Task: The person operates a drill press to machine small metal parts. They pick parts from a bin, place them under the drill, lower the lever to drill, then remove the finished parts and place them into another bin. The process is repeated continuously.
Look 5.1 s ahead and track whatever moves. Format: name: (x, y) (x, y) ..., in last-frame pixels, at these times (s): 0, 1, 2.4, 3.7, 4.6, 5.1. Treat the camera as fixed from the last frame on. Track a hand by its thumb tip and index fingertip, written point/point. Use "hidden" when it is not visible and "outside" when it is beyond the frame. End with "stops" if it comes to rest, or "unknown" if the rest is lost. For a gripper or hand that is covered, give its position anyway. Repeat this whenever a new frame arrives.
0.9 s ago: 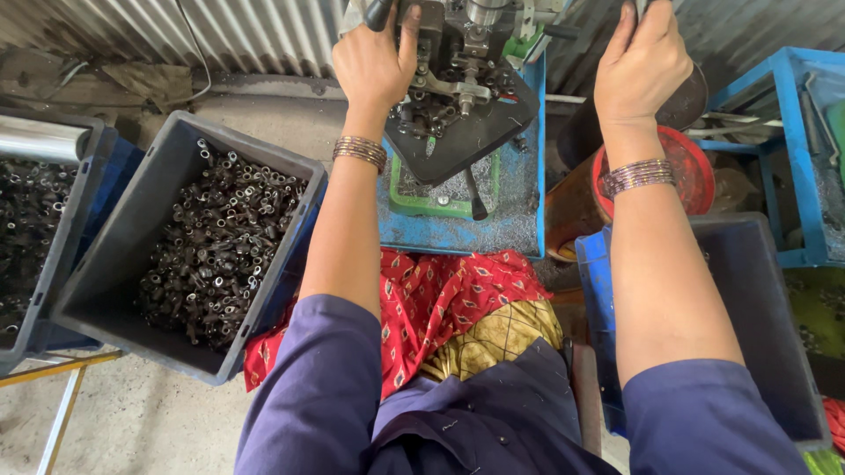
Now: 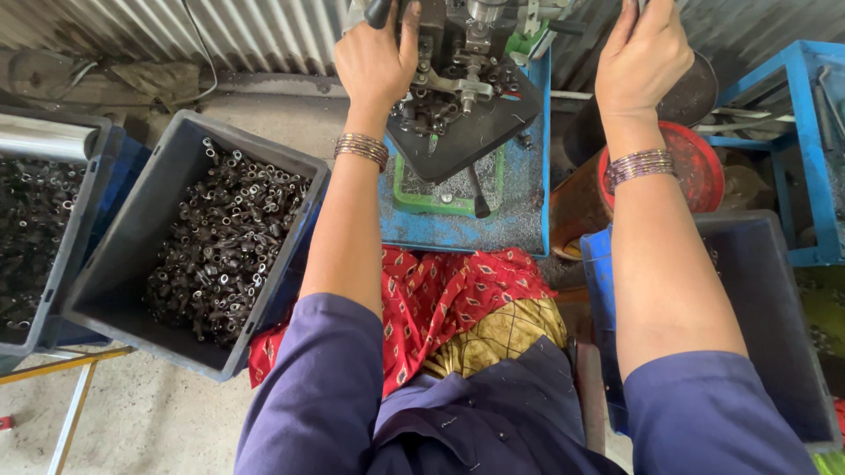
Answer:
metal drill press feed lever: (643, 5) outside (681, 1) (691, 4) outside outside
metal toggle clamp: (449, 86) (449, 86) (401, 77) stops
left hand: (415, 8)/(399, 2) (416, 10)/outside (614, 142)/(608, 103) (422, 154)/(406, 139) (463, 63)/(438, 51) (472, 67)/(445, 50)
right hand: (632, 2)/outside outside (668, 0)/(687, 5) outside/(688, 1) (670, 2)/(687, 23) (672, 3)/(687, 17)

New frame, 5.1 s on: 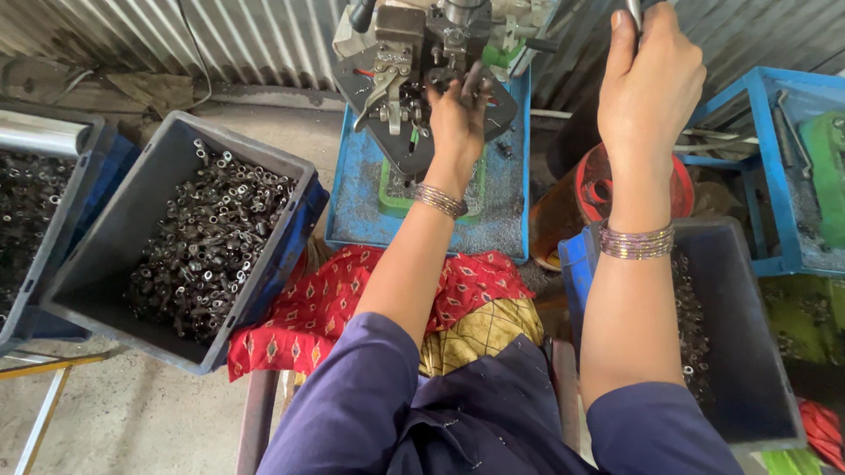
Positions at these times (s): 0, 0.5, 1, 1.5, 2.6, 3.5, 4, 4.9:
metal drill press feed lever: (635, 13) (637, 12) (636, 2) (634, 10) (612, 16) (610, 24) (610, 19) (609, 14)
metal toggle clamp: (387, 86) (387, 86) (411, 88) (434, 91) stops
left hand: (454, 79)/(429, 63) (449, 60)/(457, 54) (407, 46)/(385, 11) (415, 17)/outside (405, 17)/(397, 4) (401, 15)/(394, 15) (404, 15)/(397, 17) (405, 16)/(399, 9)
right hand: (626, 17)/(641, 30) (629, 21)/(644, 32) (629, 16)/(646, 36) (628, 30)/(639, 48) (602, 25)/(616, 39) (601, 23)/(616, 31) (600, 21)/(616, 33) (596, 13)/(613, 21)

